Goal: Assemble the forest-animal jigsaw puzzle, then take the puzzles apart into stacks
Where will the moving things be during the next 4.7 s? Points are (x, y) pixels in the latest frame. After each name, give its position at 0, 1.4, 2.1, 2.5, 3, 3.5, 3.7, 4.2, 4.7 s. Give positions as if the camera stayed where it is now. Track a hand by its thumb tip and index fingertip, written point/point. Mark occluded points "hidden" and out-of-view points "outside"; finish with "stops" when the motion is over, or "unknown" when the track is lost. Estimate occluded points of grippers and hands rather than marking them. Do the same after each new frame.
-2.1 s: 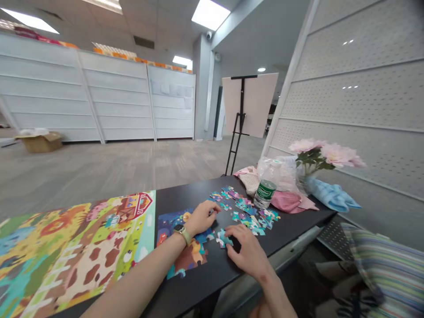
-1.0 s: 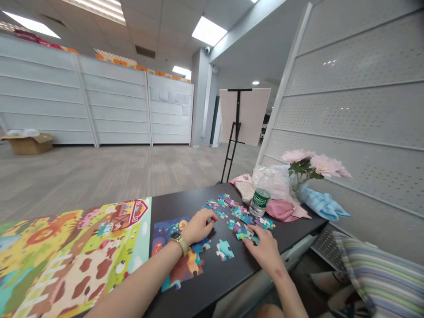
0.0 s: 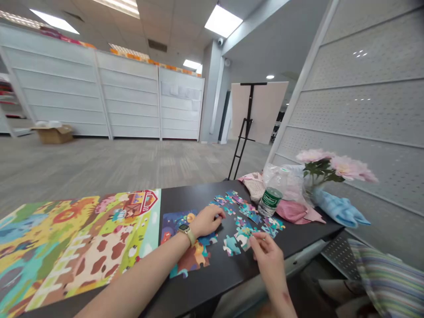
teal and white puzzle piece: (231, 246) (231, 244) (241, 241) (235, 231) (232, 234) stops
puzzle piece with orange leaf pattern: hidden hidden hidden hidden hidden (241, 195) (245, 188) (221, 235) (221, 243)
left hand: (220, 218)/(226, 220) (219, 219)/(226, 221) (211, 205)/(216, 200) (218, 217)/(223, 210) (219, 215)/(225, 211) (214, 209)/(219, 205) (214, 209)/(220, 206) (215, 211)/(221, 209) (215, 212)/(222, 210)
right hand: (250, 237)/(252, 236) (240, 246)/(234, 237) (241, 243)/(237, 232) (239, 247)/(228, 233) (247, 203)/(243, 199) (239, 191)/(240, 190) (240, 191)/(240, 186) (222, 235)/(222, 224) (223, 237)/(231, 242)

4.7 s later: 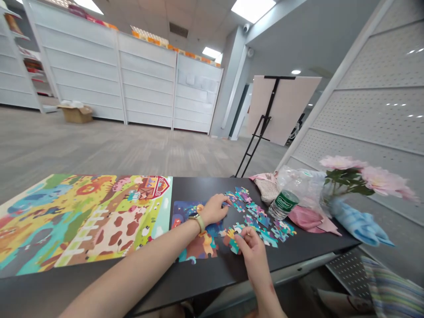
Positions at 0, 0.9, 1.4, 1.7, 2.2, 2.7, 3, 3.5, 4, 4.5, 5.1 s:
puzzle piece with orange leaf pattern: (231, 238) (220, 245) (223, 248) (220, 248) (212, 273) (211, 273) (210, 255) stops
puzzle piece with purple and pink flower: hidden hidden hidden hidden hidden hidden hidden (295, 231) (290, 229) (302, 239) (221, 246)
left hand: (226, 207)/(232, 206) (226, 207)/(232, 207) (227, 208)/(233, 207) (227, 207)/(232, 207) (226, 207)/(233, 207) (228, 203)/(234, 202) (226, 222)/(232, 219) (211, 247)/(214, 232) (209, 243)/(212, 230) (204, 233)/(209, 230) (208, 253)/(207, 231)
right hand: (235, 234)/(241, 239) (227, 247)/(224, 248) (226, 254)/(222, 247) (224, 253)/(218, 246) (216, 280)/(208, 270) (214, 276)/(206, 264) (247, 250)/(242, 234) (258, 250)/(251, 238) (298, 236)/(289, 229) (296, 238)/(296, 230) (221, 244)/(223, 239)

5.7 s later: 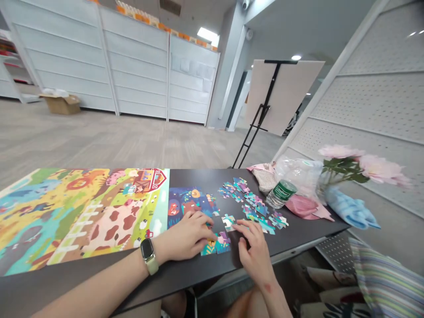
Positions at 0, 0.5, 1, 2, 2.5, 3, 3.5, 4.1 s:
light blue puzzle piece: hidden hidden (248, 234) (218, 220) (223, 223) (222, 223) (234, 234) (234, 228)
left hand: (208, 241)/(219, 243) (207, 243)/(215, 243) (209, 241)/(214, 244) (207, 232)/(216, 228) stops
right hand: (243, 237)/(233, 228) (243, 241)/(230, 231) (257, 245)/(252, 237) (227, 225)/(222, 218) (232, 223)/(228, 218) (232, 224)/(226, 220) (246, 233)/(238, 224) (244, 227)/(240, 223)

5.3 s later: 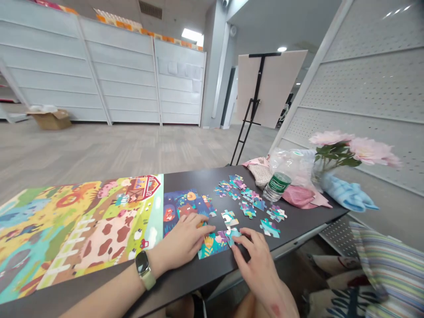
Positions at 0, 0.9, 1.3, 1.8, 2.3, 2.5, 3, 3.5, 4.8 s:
teal and white puzzle piece: (229, 217) (229, 217) (229, 217) (229, 217) (231, 216) (233, 228) (237, 225) (238, 228) hidden
light blue puzzle piece: (233, 236) (240, 219) (244, 215) (244, 215) hidden hidden hidden hidden hidden
turquoise puzzle piece: (270, 228) (270, 228) (271, 228) (253, 240) (252, 234) (252, 232) (252, 226) (257, 233) (213, 224)
left hand: (203, 237)/(217, 232) (206, 244)/(224, 245) (209, 246)/(224, 245) (209, 246)/(220, 247) (207, 244)/(212, 245) (207, 245)/(212, 245) (206, 244)/(213, 245) (206, 243)/(213, 245) (199, 239)/(210, 221)
right hand: (236, 245)/(232, 241) (243, 226)/(235, 221) (281, 233)/(271, 224) (259, 247)/(254, 243) (238, 222)/(229, 213) (238, 233)/(231, 225) (248, 233)/(239, 219) (266, 243)/(261, 230) (225, 230)/(217, 222)

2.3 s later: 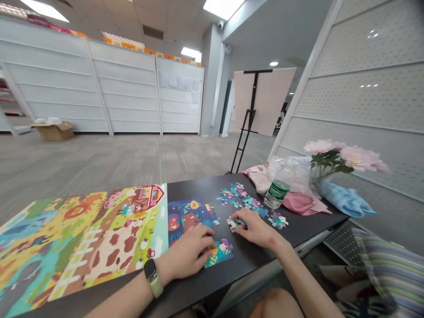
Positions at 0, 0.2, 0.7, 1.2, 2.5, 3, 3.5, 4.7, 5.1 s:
teal and white puzzle piece: (233, 223) (235, 236) (239, 233) (240, 235) hidden hidden hidden hidden hidden
turquoise puzzle piece: (255, 241) (254, 239) (254, 233) (259, 240) (216, 231) (224, 218) (224, 218) (217, 229) (218, 232)
left hand: (211, 252)/(216, 252) (211, 252)/(216, 252) (210, 251)/(217, 253) (210, 250)/(217, 252) (203, 247)/(214, 229) (204, 242)/(213, 222) (198, 230)/(205, 224) (207, 251)/(217, 242) (207, 256)/(219, 242)
right hand: (240, 230)/(231, 221) (241, 240)/(234, 232) (251, 240)/(241, 226) (268, 250)/(263, 237) (228, 238)/(220, 229) (232, 224)/(228, 219) (232, 224)/(228, 219) (227, 232)/(220, 235) (227, 232)/(221, 236)

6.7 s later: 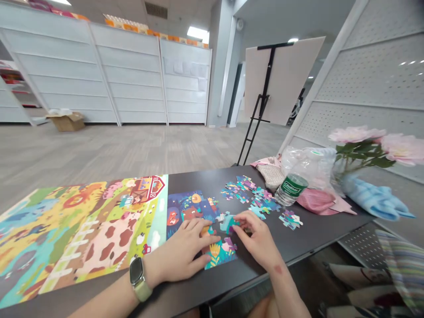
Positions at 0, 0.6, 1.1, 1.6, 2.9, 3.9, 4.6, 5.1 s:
turquoise puzzle piece: (227, 223) (230, 220) (229, 222) (232, 231) (233, 222) (229, 222) (238, 219) (254, 221)
right hand: (235, 226)/(233, 222) (238, 222)/(236, 219) (237, 221)/(236, 218) (239, 221)/(235, 214) (242, 216)/(238, 213) (238, 222)/(233, 215) (246, 223)/(238, 215) (261, 201)/(257, 199)

